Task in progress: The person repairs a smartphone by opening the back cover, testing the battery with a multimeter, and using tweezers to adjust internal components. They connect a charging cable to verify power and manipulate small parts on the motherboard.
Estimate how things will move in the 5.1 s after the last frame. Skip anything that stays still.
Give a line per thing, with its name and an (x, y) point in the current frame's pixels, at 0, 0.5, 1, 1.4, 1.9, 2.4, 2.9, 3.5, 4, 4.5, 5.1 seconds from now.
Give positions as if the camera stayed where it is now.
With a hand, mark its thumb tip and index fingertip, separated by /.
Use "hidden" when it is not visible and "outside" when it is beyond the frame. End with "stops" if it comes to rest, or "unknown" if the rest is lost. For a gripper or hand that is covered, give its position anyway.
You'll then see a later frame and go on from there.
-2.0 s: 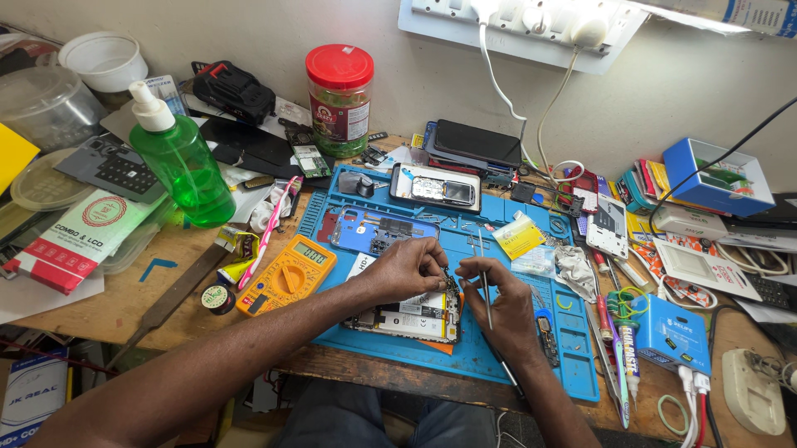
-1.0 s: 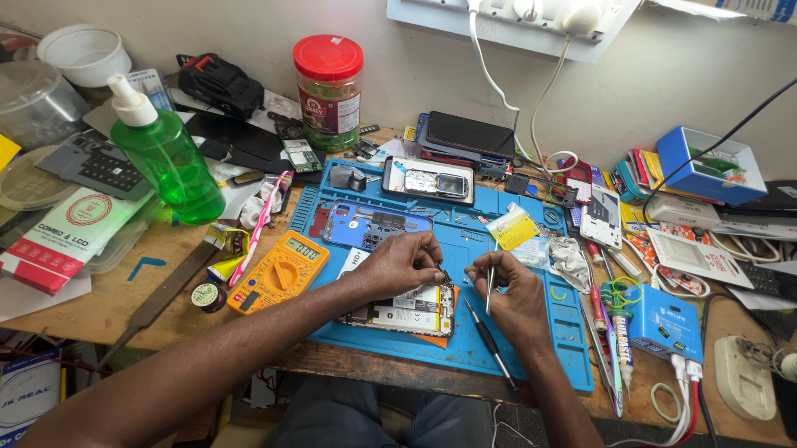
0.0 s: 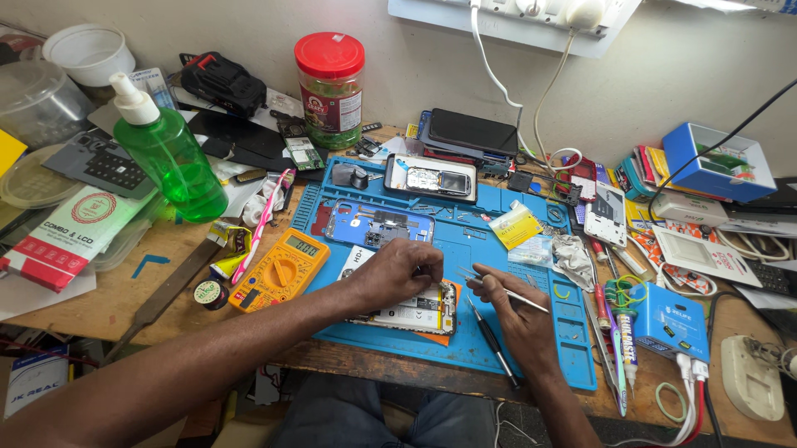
metal tweezers: (508, 291) (498, 305) (502, 299) (514, 295) (472, 288) (465, 286) (490, 279) (462, 283) (463, 274) (502, 278) (490, 323)
opened smartphone with exposed battery on orange-white pack: (402, 307) (405, 309) (404, 308) (404, 308) (404, 307) (401, 308) (403, 308) (399, 304) (396, 303) (398, 283) (398, 283)
small circuit board: (446, 291) (449, 297) (448, 296) (448, 296) (446, 291) (444, 291) (446, 293) (442, 292) (438, 287) (437, 255) (404, 309)
left hand: (434, 280)/(432, 280) (434, 279)/(433, 281) (435, 279)/(433, 281) (434, 278)/(434, 281) (435, 278)/(432, 279) (435, 279)/(429, 280) (435, 279)/(431, 280) (431, 275)/(432, 277) (427, 275)/(431, 277) (431, 257)/(433, 246) (395, 313)/(396, 296)
right hand: (486, 282)/(476, 269) (475, 300)/(475, 289) (477, 294)/(472, 289) (486, 288)/(480, 277) (452, 291)/(454, 281) (451, 294)/(452, 282) (470, 281)/(473, 276) (449, 293)/(450, 286) (446, 288)/(447, 278) (485, 276)/(486, 271) (472, 319)/(476, 311)

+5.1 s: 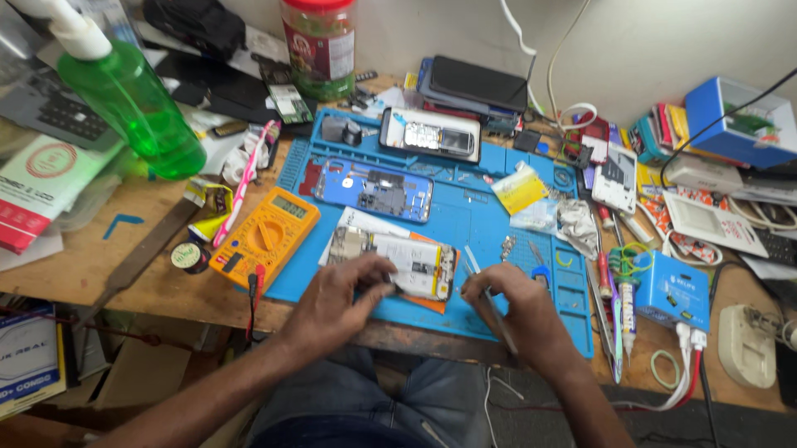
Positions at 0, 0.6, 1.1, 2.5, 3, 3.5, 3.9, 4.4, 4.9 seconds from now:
metal tweezers: (491, 302) (547, 317) (474, 322) (479, 321) (478, 320) (479, 320) (478, 321) (477, 321) (534, 327)
small circuit board: (401, 286) (421, 292) (429, 296) (432, 297) (432, 297) (432, 297) (431, 298) (431, 299) (488, 292)
black and silver precision screwdriver: (488, 317) (518, 297) (524, 291) stops
left hand: (391, 290)/(393, 272) (409, 287)/(415, 283) (411, 294)/(421, 287) (410, 298)/(417, 290) (409, 299)/(419, 291) (411, 299)/(418, 292) (411, 301)/(418, 294) (407, 301)/(415, 295) (403, 296)/(410, 250)
right hand: (471, 297)/(477, 290) (521, 312)/(534, 305) (445, 315)/(457, 312) (451, 315)/(461, 312) (452, 315)/(460, 314) (453, 314)/(461, 313) (453, 314)/(461, 313) (452, 315)/(459, 313) (503, 310)/(519, 312)

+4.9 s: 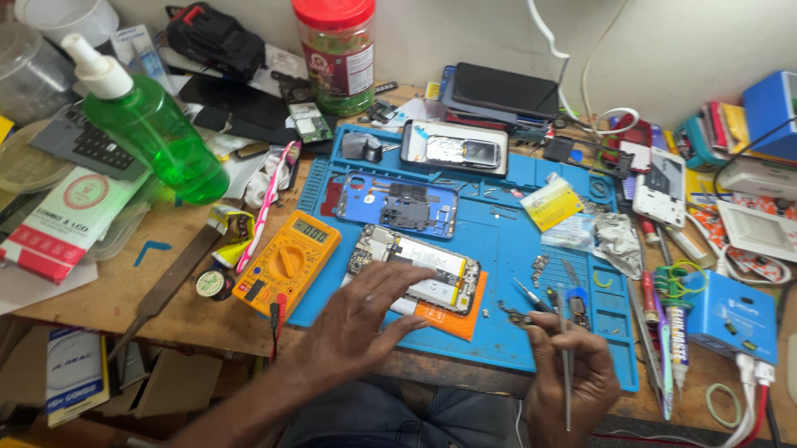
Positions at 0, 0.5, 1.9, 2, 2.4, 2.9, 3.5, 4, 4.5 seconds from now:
metal tweezers: (567, 358) (577, 361) (542, 380) (501, 366) (542, 337) (512, 289) stops
opened smartphone with exposed battery on orange-white pack: (415, 269) (415, 293) (555, 201) (551, 193) stops
small circuit board: (514, 316) (529, 320) (504, 327) (470, 328) (451, 321) (435, 299) (472, 308) (471, 315) (466, 314)
left hand: (422, 321)/(429, 271) (402, 331)/(434, 262) (572, 226)/(595, 177) (564, 227)/(574, 197) (424, 313)/(428, 294) (430, 296)/(428, 290) (471, 324)/(476, 309) (470, 319)/(470, 314) (465, 308)/(459, 313)
right hand: (531, 332)/(549, 336) (545, 342)/(563, 347) (510, 337)/(518, 341) (477, 337)/(485, 338) (523, 330)/(527, 318) (487, 321)/(492, 301) (489, 314)/(482, 325) (485, 312)/(478, 327) (482, 320)/(466, 317)

